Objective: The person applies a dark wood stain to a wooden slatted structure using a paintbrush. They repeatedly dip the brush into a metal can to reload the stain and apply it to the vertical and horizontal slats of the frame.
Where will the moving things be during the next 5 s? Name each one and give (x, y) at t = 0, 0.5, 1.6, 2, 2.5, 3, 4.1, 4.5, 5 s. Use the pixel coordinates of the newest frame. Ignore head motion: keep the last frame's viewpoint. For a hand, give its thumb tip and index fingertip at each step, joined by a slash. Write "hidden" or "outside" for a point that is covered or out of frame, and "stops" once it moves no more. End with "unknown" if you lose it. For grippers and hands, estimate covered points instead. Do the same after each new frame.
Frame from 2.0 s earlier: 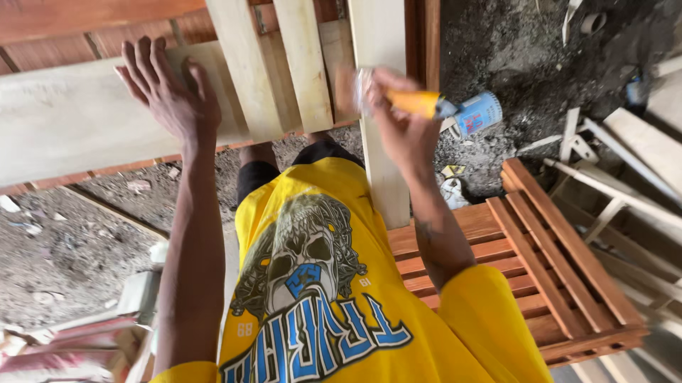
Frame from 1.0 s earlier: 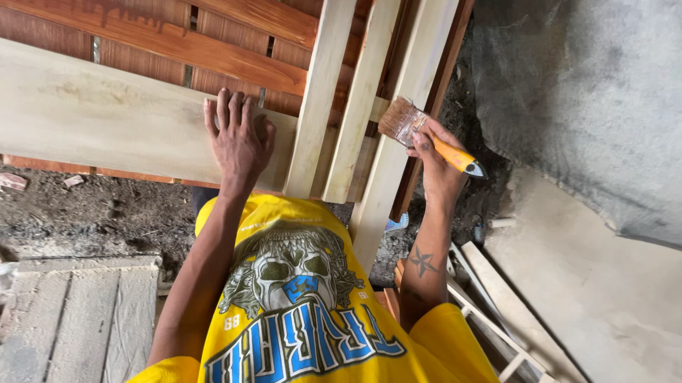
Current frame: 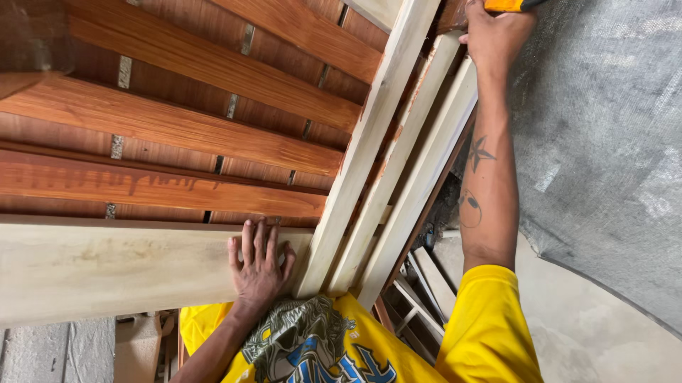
paintbrush with yellow handle: (482, 7) (476, 19) (455, 51) (444, 54) (442, 68) (433, 93) (414, 127) (401, 151) (394, 160)
left hand: (287, 245)/(272, 221) (288, 244)/(274, 222) (296, 244)/(281, 219) (298, 243)/(281, 217) (299, 243)/(281, 217) (302, 244)/(284, 219) (302, 240)/(283, 217) stops
right hand: outside/(477, 1) (462, 21)/(467, 21) (437, 59)/(449, 58) (426, 62)/(444, 71) (423, 77)/(431, 60) (417, 101)/(424, 85) (398, 137)/(405, 121) (385, 155)/(391, 143) (382, 162)/(392, 156)

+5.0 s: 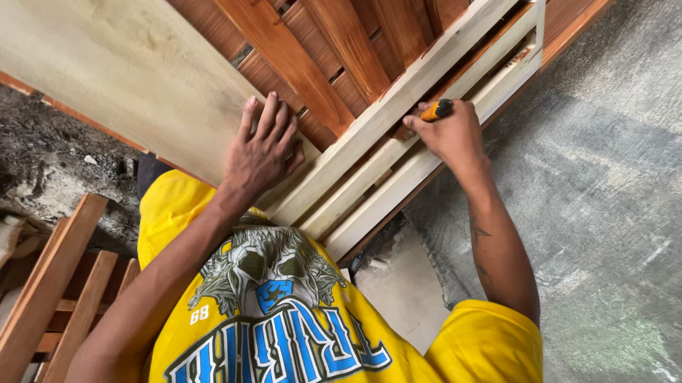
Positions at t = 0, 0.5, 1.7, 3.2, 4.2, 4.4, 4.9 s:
paintbrush with yellow handle: (425, 117) (409, 131) (368, 174) (320, 194) (295, 201) (298, 200) (280, 204)
left hand: (303, 148)/(292, 112) (307, 143)/(292, 109) (306, 140)/(289, 110) (302, 120)/(279, 86) (297, 84)/(282, 55) (292, 88)/(278, 56) (288, 84)/(276, 56)
right hand: (415, 112)/(424, 114) (395, 130)/(406, 122) (346, 177)/(362, 166) (297, 197)/(312, 183) (273, 204)/(288, 190) (278, 208)/(292, 192) (261, 212)/(279, 201)

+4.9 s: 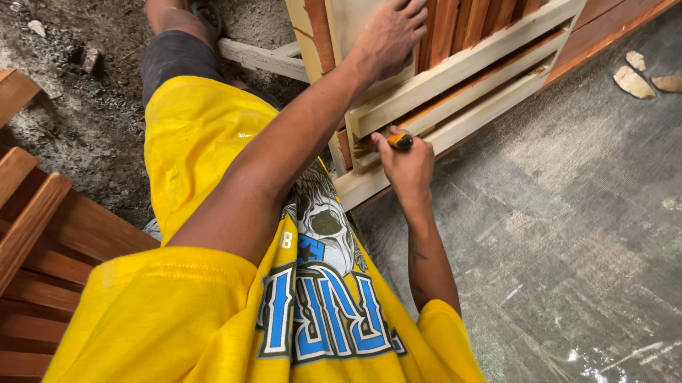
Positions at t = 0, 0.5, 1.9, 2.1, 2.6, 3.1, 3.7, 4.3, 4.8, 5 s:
paintbrush with yellow handle: (391, 139) (396, 125) (522, 74) (551, 84) (476, 143) (472, 169) outside outside outside outside
left hand: (412, 49)/(416, 22) (400, 40)/(403, 10) (384, 70)/(388, 41) (383, 76)/(390, 44) (385, 67)/(397, 45) (414, 61)/(441, 44) outside outside unknown
right hand: (371, 140)/(382, 138) (384, 121)/(395, 117) (504, 74)/(512, 73) (547, 79)/(560, 77) (481, 152)/(478, 144) (472, 180)/(476, 171) outside outside outside outside

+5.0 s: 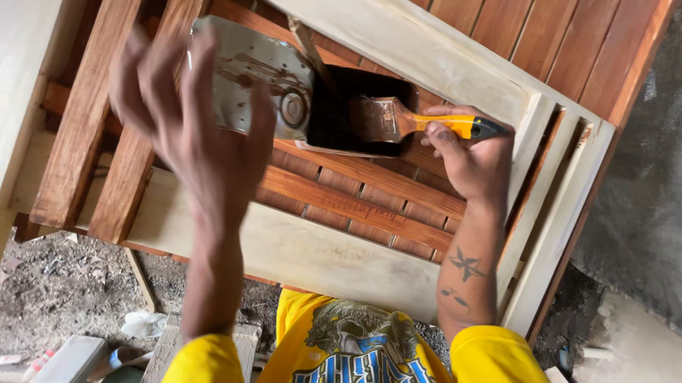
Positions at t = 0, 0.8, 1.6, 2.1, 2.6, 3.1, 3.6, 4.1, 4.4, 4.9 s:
paintbrush with yellow handle: (421, 122) (421, 107) (439, 113) (429, 149) (575, 285) (580, 289) (598, 269) (640, 221) (623, 200) (613, 94)
wooden stirring stick: (313, 56) (310, 64) (317, 66) (302, 38) hidden hidden hidden hidden hidden hidden
left hand: (252, 85)/(207, 49) (324, 34)/(329, 21) (327, 29)/(330, 2) outside (284, 54)/(261, 32) (374, 250)/(357, 215) (383, 269)/(368, 211) (381, 244)/(365, 212) (375, 230)/(369, 214) (383, 231)/(376, 217)
right hand: (430, 122)/(430, 110) (433, 129)/(432, 114) (449, 132)/(449, 119) (452, 169)/(448, 153) (579, 305)/(570, 296) (589, 302)/(582, 297) (595, 272)/(599, 260) (642, 215)/(646, 209) (614, 191)/(627, 191) (604, 89)/(620, 85)

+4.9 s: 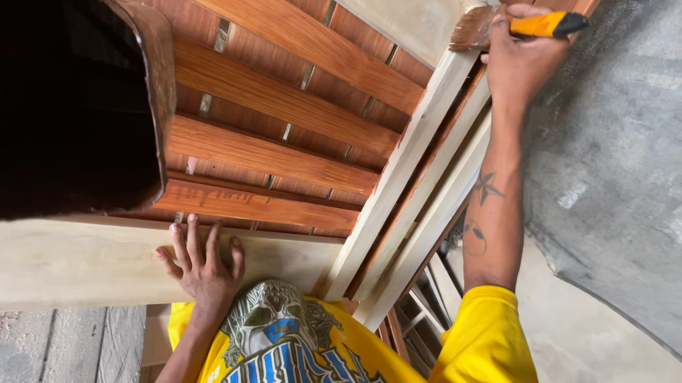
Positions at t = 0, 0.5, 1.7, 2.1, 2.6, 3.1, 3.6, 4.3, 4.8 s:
paintbrush with yellow handle: (511, 26) outside (464, 0) (457, 30) (448, 47) (467, 34) (434, 84) (433, 102) (433, 94)
left hand: (231, 239)/(216, 224) (238, 236)/(220, 219) (242, 238)/(226, 223) (242, 236)/(226, 221) (245, 235)/(228, 219) (248, 237)/(231, 222) (250, 238)/(233, 223) (254, 237)/(236, 221) (257, 237)/(238, 221)
right hand: (501, 17)/(521, 10) outside outside (436, 34)/(455, 30) (430, 47)/(446, 45) (451, 31)/(465, 25) (415, 82)/(431, 81) (419, 107)/(429, 104) (415, 99)/(428, 90)

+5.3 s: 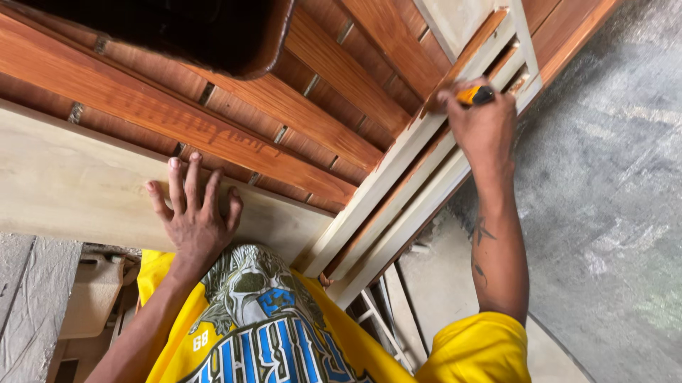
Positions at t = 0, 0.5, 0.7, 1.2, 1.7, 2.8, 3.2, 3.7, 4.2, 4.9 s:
paintbrush with yellow handle: (461, 97) (440, 109) (429, 110) (428, 125) (457, 153) (450, 164) (431, 185) (431, 176) (409, 203) (444, 152)
left hand: (232, 191)/(217, 169) (235, 193)/(217, 171) (237, 192)/(218, 170) (249, 198)/(231, 181) (262, 203)/(238, 190) (262, 214)/(240, 202) (265, 212)/(240, 200) (263, 214)/(237, 202) (263, 211)/(235, 199) (258, 212)/(231, 201)
right hand: (445, 92)/(457, 95) (420, 107)/(434, 108) (412, 112)/(430, 114) (408, 122)/(421, 121) (440, 151)/(454, 142) (439, 165)/(439, 159) (424, 188)/(422, 181) (425, 179)/(422, 172) (407, 209)/(404, 201) (438, 153)/(435, 148)

